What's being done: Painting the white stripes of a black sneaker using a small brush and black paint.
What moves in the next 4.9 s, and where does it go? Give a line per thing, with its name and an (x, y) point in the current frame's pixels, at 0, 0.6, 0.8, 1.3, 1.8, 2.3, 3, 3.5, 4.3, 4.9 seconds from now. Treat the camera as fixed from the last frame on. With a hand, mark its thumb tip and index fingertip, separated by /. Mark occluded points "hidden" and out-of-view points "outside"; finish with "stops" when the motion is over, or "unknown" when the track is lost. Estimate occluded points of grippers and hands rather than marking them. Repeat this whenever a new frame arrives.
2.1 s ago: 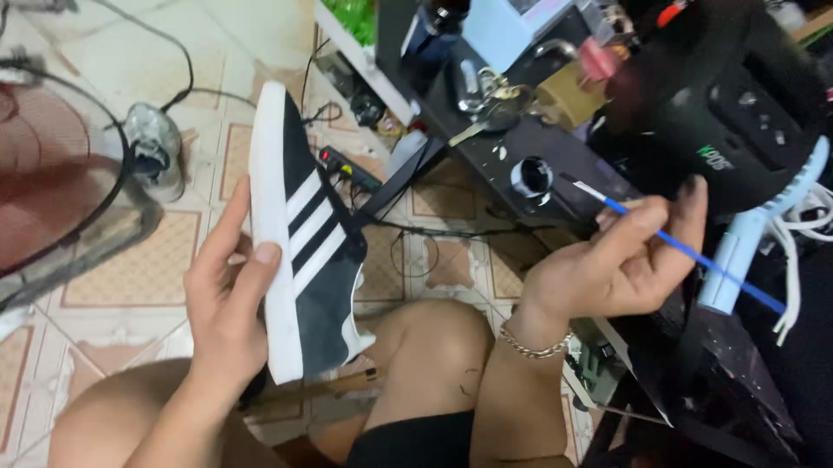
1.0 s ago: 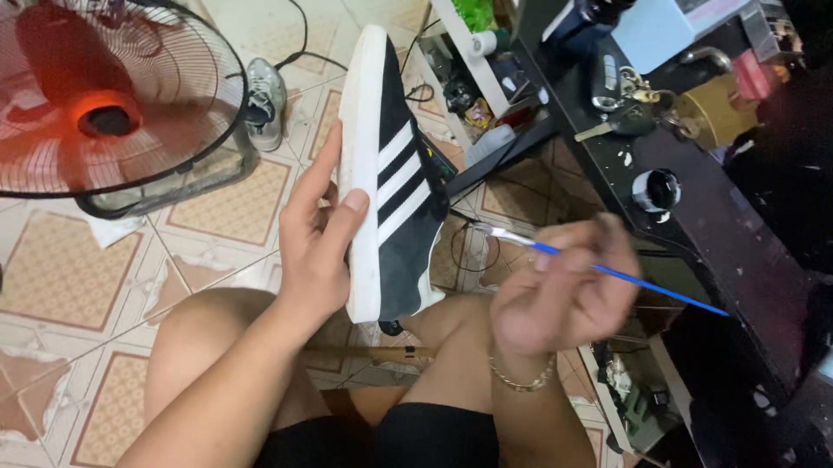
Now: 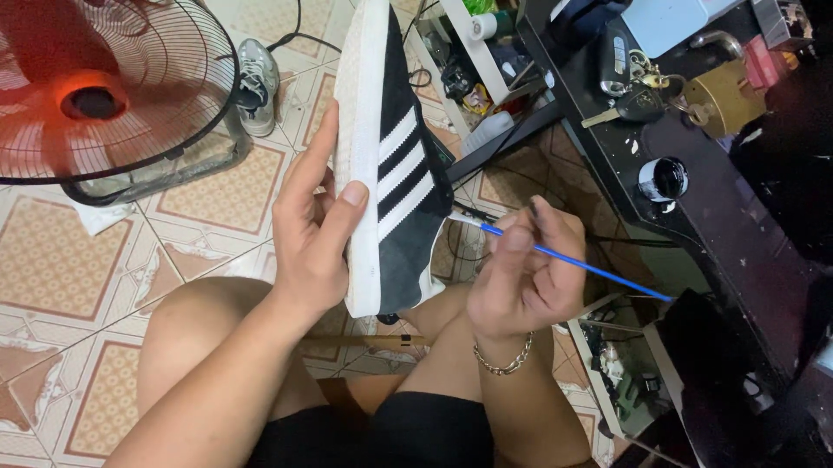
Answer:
black sneaker with white stripes: (393, 170) (388, 171) (392, 173) (405, 203) (399, 186) (390, 169) (392, 169) (395, 171) (394, 172) (396, 188)
small blue paintbrush: (557, 255) (543, 257) (603, 264) (770, 246) (766, 281) (547, 250) (532, 246) (535, 244) (536, 249) (688, 293)
left hand: (359, 193)/(333, 107) (354, 192)/(329, 107) (358, 194)/(337, 114) (376, 209)/(362, 138) (370, 197)/(348, 126) (361, 189)/(330, 109) (364, 188)/(334, 108) (365, 192)/(336, 108) (367, 192)/(337, 110) (367, 199)/(351, 127)
right hand: (518, 230)/(539, 201) (514, 235)/(533, 209) (582, 240)/(607, 213) (744, 207)/(783, 189) (754, 245)/(786, 220) (513, 233)/(534, 200) (502, 230)/(522, 198) (501, 228)/(520, 200) (500, 232)/(517, 205) (671, 265)/(711, 236)

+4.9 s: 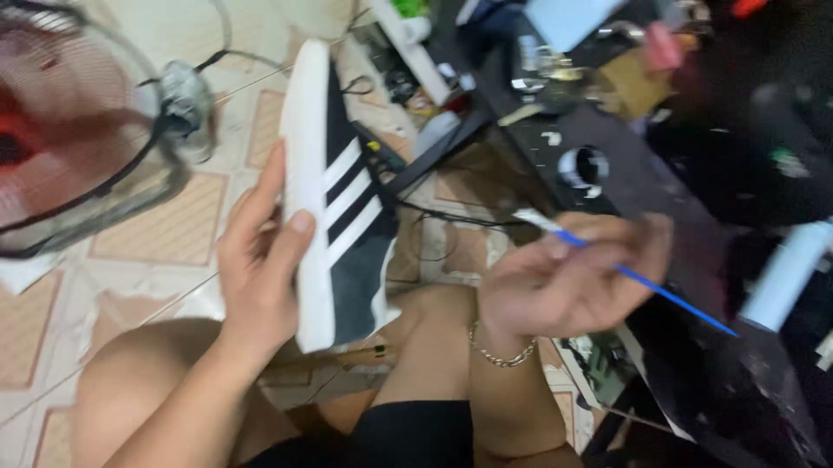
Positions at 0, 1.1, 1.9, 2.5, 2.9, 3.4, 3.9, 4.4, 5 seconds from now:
black sneaker with white stripes: (338, 204) (337, 204) (333, 187) (336, 187) (335, 189) (338, 206) (340, 216) (325, 192) (328, 180)
small blue paintbrush: (625, 270) (666, 240) (475, 249) (484, 256) (482, 259) (643, 260) (689, 197) (602, 259) (465, 246)
left hand: (308, 219)/(282, 148) (309, 219)/(281, 152) (306, 210)/(265, 137) (307, 211)/(268, 134) (307, 212)/(269, 136) (308, 221)/(281, 152) (312, 225)/(290, 159) (296, 209)/(256, 141) (302, 202)/(254, 128)
right hand: (606, 246)/(638, 213) (654, 212)/(676, 182) (443, 238)/(457, 209) (448, 234)/(460, 210) (450, 240)/(460, 213) (613, 232)/(645, 205) (653, 163)/(676, 143) (589, 238)/(617, 208) (434, 236)/(444, 206)

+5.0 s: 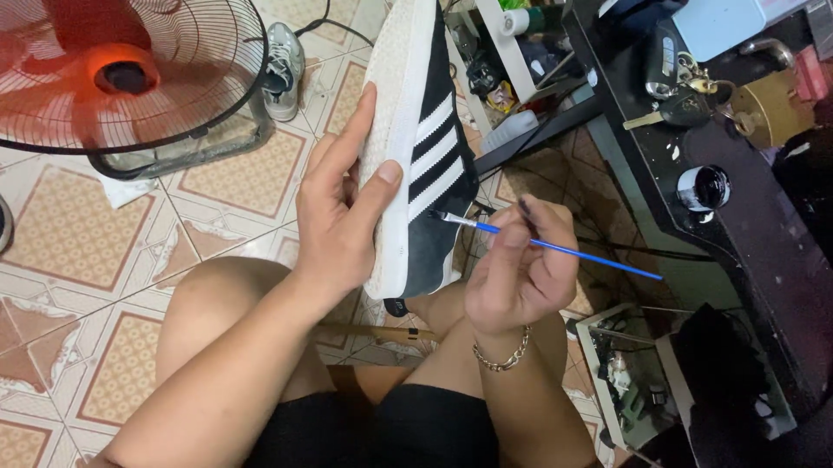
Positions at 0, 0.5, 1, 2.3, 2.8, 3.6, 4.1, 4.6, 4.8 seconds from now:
black sneaker with white stripes: (422, 153) (422, 156) (424, 158) (425, 161) (423, 176) (420, 192) (430, 185) (420, 158) (419, 157)
small blue paintbrush: (547, 244) (549, 242) (555, 253) (562, 262) (778, 282) (832, 229) (792, 291) (555, 251) (542, 244)
left hand: (393, 170)/(365, 90) (395, 171)/(368, 93) (396, 172)/(369, 93) (397, 175)/(372, 95) (393, 182)/(381, 118) (395, 191)/(389, 133) (405, 190)/(386, 128) (392, 171)/(367, 97) (393, 169)/(366, 94)
right hand: (516, 228)/(534, 200) (514, 225)/(533, 200) (518, 229)/(536, 206) (525, 233)/(540, 212) (776, 250)/(812, 228) (787, 185)/(815, 165) (814, 278)/outside (524, 235)/(539, 205) (512, 231)/(524, 203)

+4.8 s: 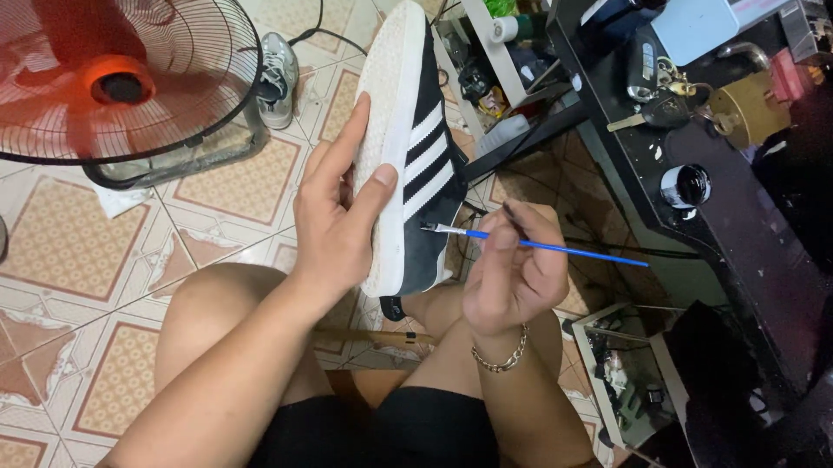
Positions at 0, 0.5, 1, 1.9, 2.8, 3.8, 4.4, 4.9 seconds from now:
black sneaker with white stripes: (414, 161) (413, 161) (414, 161) (413, 162) (413, 197) (415, 199) (408, 165) (405, 160)
small blue paintbrush: (535, 244) (530, 245) (531, 243) (536, 253) (789, 233) (797, 239) (558, 253) (520, 233)
left hand: (388, 173)/(361, 100) (389, 174)/(361, 101) (390, 176)/(362, 102) (389, 178)/(363, 104) (390, 200)/(378, 135) (394, 203)/(381, 138) (384, 182)/(356, 106) (385, 180)/(354, 102)
right hand: (505, 233)/(517, 205) (498, 226)/(509, 199) (494, 226)/(505, 201) (503, 232)/(515, 207) (754, 196)/(789, 173) (771, 201)/(801, 180) (550, 245)/(558, 216) (490, 223)/(497, 195)

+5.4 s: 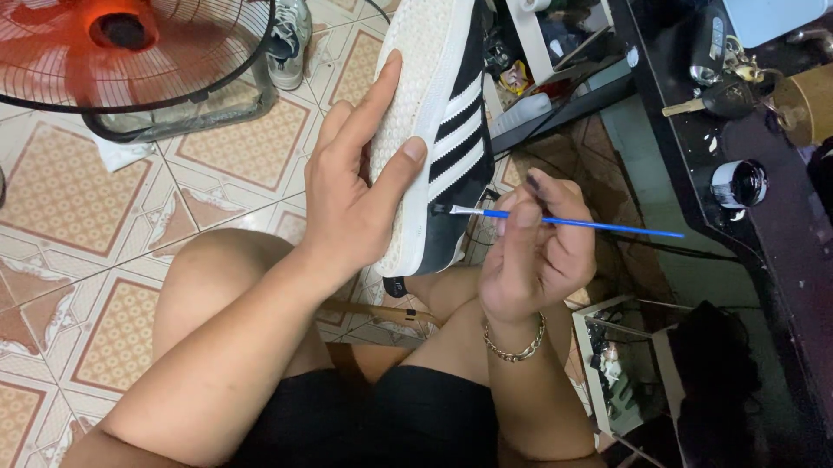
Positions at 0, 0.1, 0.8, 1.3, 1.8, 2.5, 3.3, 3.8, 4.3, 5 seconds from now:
black sneaker with white stripes: (439, 131) (438, 132) (439, 133) (439, 134) (440, 133) (441, 135) (443, 143) (438, 176) (441, 169) (431, 133)
small blue paintbrush: (558, 221) (557, 219) (558, 223) (558, 223) (567, 230) (560, 225) (637, 252) outside outside (564, 232)
left hand: (415, 151)/(390, 60) (415, 151)/(390, 63) (417, 154)/(389, 68) (418, 154)/(389, 71) (420, 153)/(392, 72) (421, 155)/(393, 70) (420, 159)/(401, 77) (412, 178)/(402, 107) (416, 172)/(405, 102) (403, 146)/(376, 61)
right hand: (527, 205)/(534, 178) (526, 206)/(535, 176) (526, 209)/(534, 180) (523, 206)/(533, 177) (527, 209)/(537, 182) (521, 210)/(529, 182) (611, 226)/(632, 196) (822, 207)/outside outside (534, 218)/(550, 188)

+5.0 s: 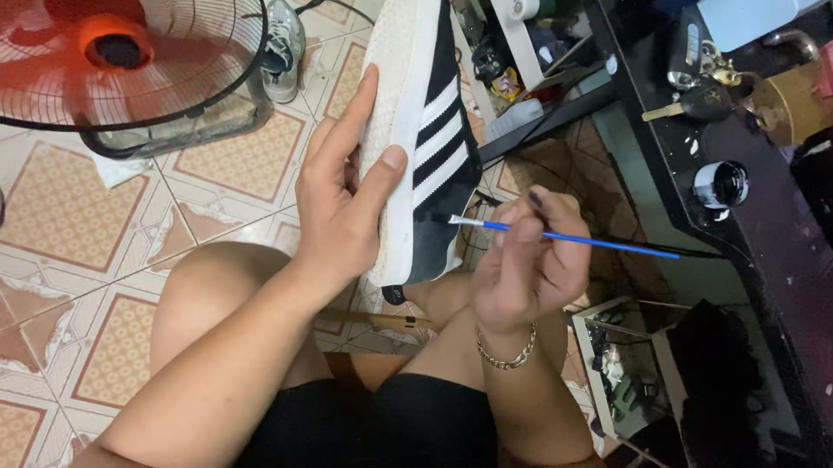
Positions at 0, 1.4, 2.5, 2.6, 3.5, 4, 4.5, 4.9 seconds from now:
black sneaker with white stripes: (423, 143) (424, 145) (476, 325) (476, 311) (459, 150) (446, 145) (444, 152) (444, 155)
small blue paintbrush: (557, 237) (597, 251) (776, 187) (770, 178) (619, 252) (554, 260) (547, 246) (544, 244)
left hand: (396, 156)/(368, 74) (394, 158)/(374, 78) (449, 322)/(460, 253) (448, 306)/(458, 240) (432, 164)/(417, 91) (423, 158)/(398, 89) (419, 155)/(391, 90) (418, 156)/(390, 93)
right hand: (527, 224)/(542, 194) (565, 234)/(577, 206) (744, 172)/(757, 153) (742, 167)/(756, 148) (614, 234)/(636, 211) (528, 239)/(542, 219) (520, 233)/(529, 211) (517, 231)/(527, 209)

